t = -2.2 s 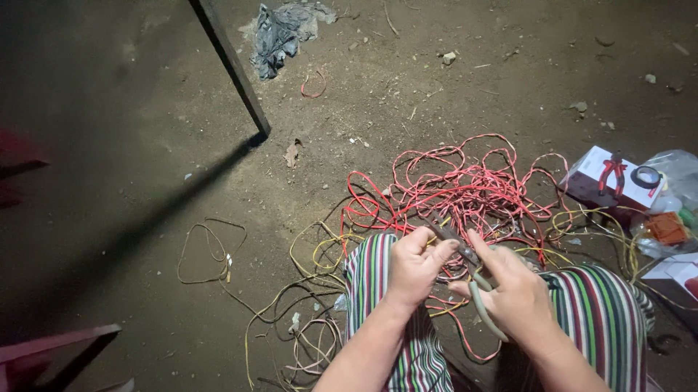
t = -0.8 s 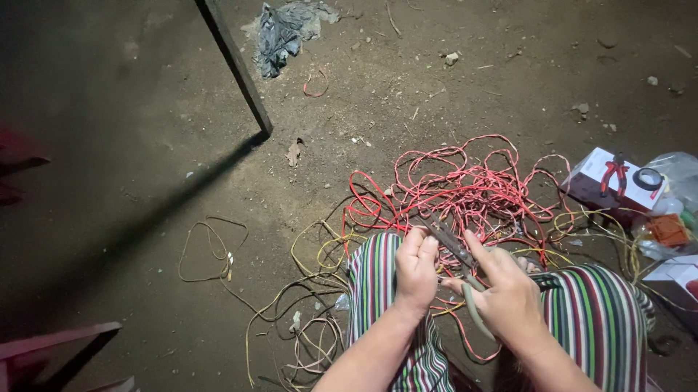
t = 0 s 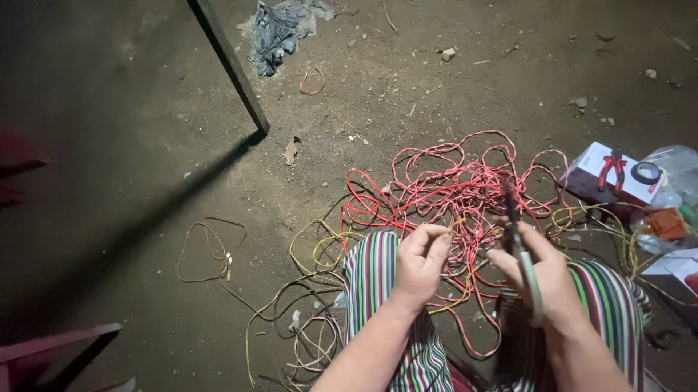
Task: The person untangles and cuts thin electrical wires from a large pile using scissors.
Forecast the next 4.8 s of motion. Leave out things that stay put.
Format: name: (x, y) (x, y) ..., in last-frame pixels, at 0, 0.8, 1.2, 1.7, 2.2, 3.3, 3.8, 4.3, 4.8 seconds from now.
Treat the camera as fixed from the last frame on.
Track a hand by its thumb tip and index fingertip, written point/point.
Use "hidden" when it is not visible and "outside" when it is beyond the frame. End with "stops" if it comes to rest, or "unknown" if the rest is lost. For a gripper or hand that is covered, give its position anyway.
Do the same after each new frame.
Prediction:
large scissors with grey-green handles: (519, 250) (529, 248) (527, 257) (500, 248) (470, 260) (467, 259) (470, 258) (475, 255) (466, 257)
thin yellow wire: (448, 230) (475, 280) (481, 260) (447, 237) (424, 214) (424, 215) (421, 214) (416, 211) (420, 215)
left hand: (447, 240)/(450, 236) (477, 264)/(484, 289) (473, 266)/(479, 268) (451, 245)/(454, 240) (425, 224)/(426, 221) (429, 228)/(422, 232) (423, 227)/(426, 215) (416, 224)/(421, 214) (419, 229)/(422, 226)
right hand: (490, 260)/(494, 223) (493, 268)/(497, 225) (502, 262)/(504, 223) (481, 263)/(499, 218) (463, 280)/(471, 235) (457, 272)/(472, 231) (453, 277)/(471, 230) (449, 282)/(480, 226) (446, 284)/(469, 230)

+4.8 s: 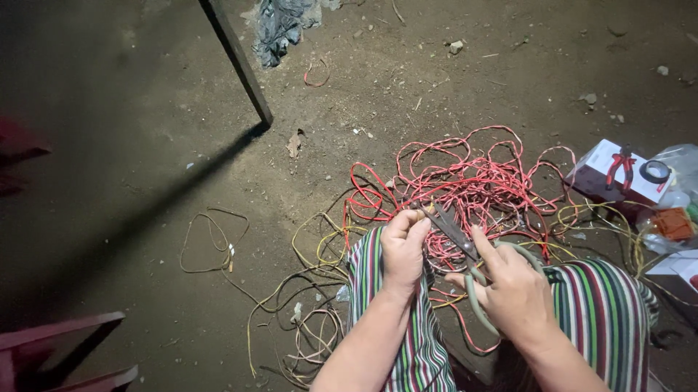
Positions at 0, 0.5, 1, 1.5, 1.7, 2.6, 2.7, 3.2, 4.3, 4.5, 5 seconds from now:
large scissors with grey-green handles: (472, 255) (468, 258) (489, 256) (478, 250) (474, 250) (490, 244) (489, 244) (473, 248) (487, 245) (488, 243) (471, 248)
thin yellow wire: (426, 211) (426, 212) (443, 221) (434, 213) (431, 215) (431, 210) (430, 209) (423, 209) (442, 227) (427, 208) (421, 208)
left hand: (425, 225)/(428, 222) (427, 227)/(430, 223) (435, 233)/(441, 223) (431, 228)/(439, 215) (430, 227)/(436, 224) (433, 226)/(437, 207) (427, 223)/(434, 204) (428, 221)/(429, 204) (451, 230)/(447, 229) (425, 223)/(430, 206) (425, 219)/(427, 205)
right hand: (451, 281)/(476, 227) (453, 277)/(470, 229) (470, 273)/(487, 231) (453, 300)/(484, 220) (450, 301)/(477, 222) (460, 271)/(496, 215) (459, 276)/(492, 214) (451, 280)/(478, 222) (459, 271)/(491, 216) (460, 275)/(494, 218) (451, 280)/(477, 225)

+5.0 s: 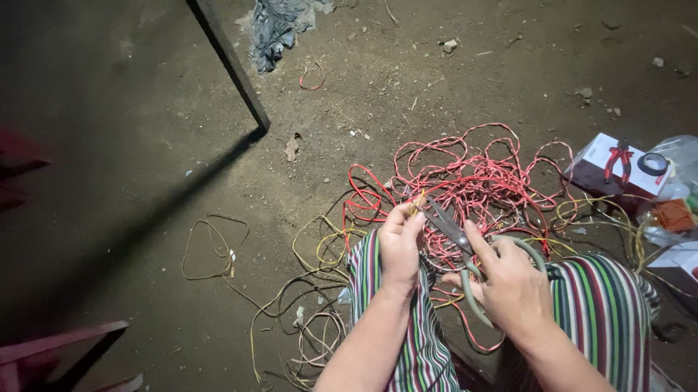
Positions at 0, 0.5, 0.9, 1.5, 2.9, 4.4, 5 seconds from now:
left hand: (420, 219)/(422, 205) (425, 221)/(425, 210) (425, 220)/(424, 219) (416, 219)/(420, 206) (430, 222)/(426, 208) (431, 222)/(428, 213) (419, 216)/(422, 206)

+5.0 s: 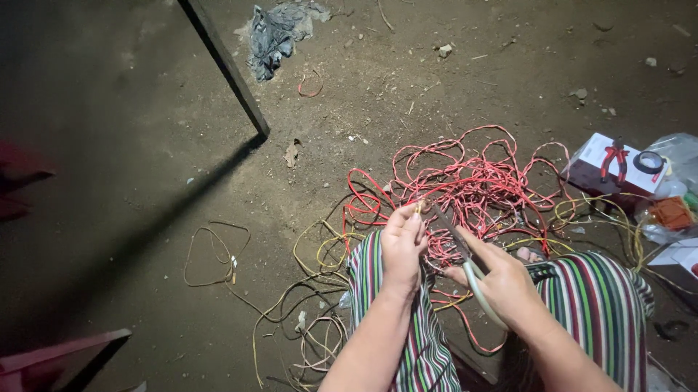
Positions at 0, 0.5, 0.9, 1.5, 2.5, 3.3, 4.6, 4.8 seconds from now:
large scissors with grey-green handles: (468, 256) (464, 247) (464, 246) (465, 248) (464, 252) (464, 249) (478, 244) (498, 245)
thin yellow wire: (419, 209) (414, 208) (414, 208) (415, 207) (413, 209) (415, 214) (428, 211) (443, 218)
left hand: (416, 218)/(420, 208) (409, 215)/(412, 205) (415, 218)/(413, 206) (415, 217)/(413, 206) (406, 215)/(407, 209) (427, 221)/(420, 212) (422, 219)/(427, 213) (435, 225)/(440, 224)
right hand: (449, 278)/(461, 230) (451, 274)/(467, 225) (449, 273)/(469, 225) (453, 275)/(468, 227) (449, 277)/(465, 230) (450, 273)/(468, 224) (456, 263)/(477, 218) (476, 253)/(490, 215)

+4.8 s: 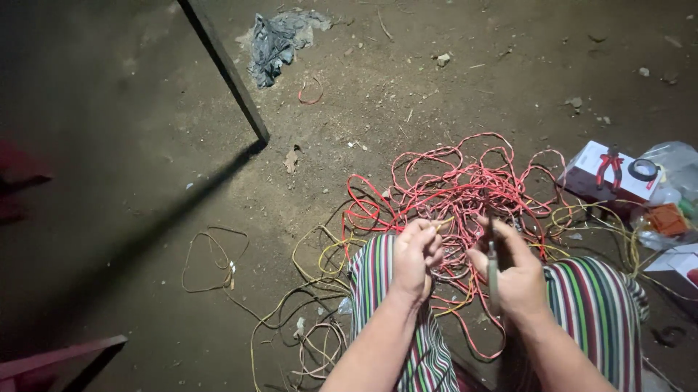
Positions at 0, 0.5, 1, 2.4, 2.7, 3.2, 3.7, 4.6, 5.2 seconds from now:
large scissors with grey-green handles: (492, 249) (511, 230) (512, 226) (517, 257) (503, 247) (474, 256) (469, 258) (473, 258) (507, 246)
thin yellow wire: (438, 223) (469, 245) (471, 250) (480, 263) (468, 245) (424, 218) (422, 217) (421, 223) (445, 226)
left hand: (430, 230)/(435, 228) (466, 248)/(464, 247) (472, 256)/(470, 253) (471, 270)/(484, 266) (458, 251)/(468, 243) (422, 228)/(427, 217) (420, 228)/(423, 220) (431, 229)/(426, 232) (439, 236)/(444, 231)
right hand: (470, 257)/(484, 220) (480, 244)/(495, 211) (481, 243)/(495, 209) (493, 267)/(502, 230) (484, 257)/(497, 217) (469, 278)/(479, 238) (461, 271)/(472, 234) (464, 271)/(476, 231) (482, 255)/(487, 228)

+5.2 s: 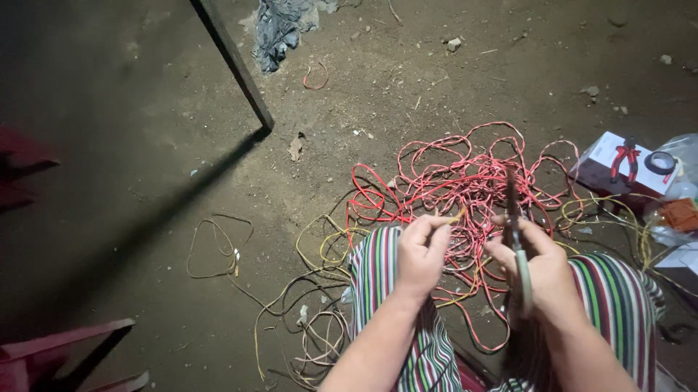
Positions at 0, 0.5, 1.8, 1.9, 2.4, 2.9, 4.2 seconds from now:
large scissors with grey-green handles: (517, 242) (536, 230) (473, 253) (471, 253) (470, 258) (475, 255) (472, 247)
thin yellow wire: (453, 220) (468, 248) (412, 215) (412, 215) (415, 216) (427, 217) (415, 211)
left hand: (446, 230)/(451, 226) (475, 248)/(468, 228) (419, 222)/(425, 211) (418, 222)/(423, 212) (417, 223)/(419, 217) (441, 226)/(428, 217) (419, 220)/(423, 210)
right hand: (491, 251)/(497, 223) (493, 243)/(510, 213) (487, 274)/(478, 226) (484, 274)/(475, 227) (476, 277)/(474, 228) (481, 276)/(481, 225) (477, 270)/(467, 224)

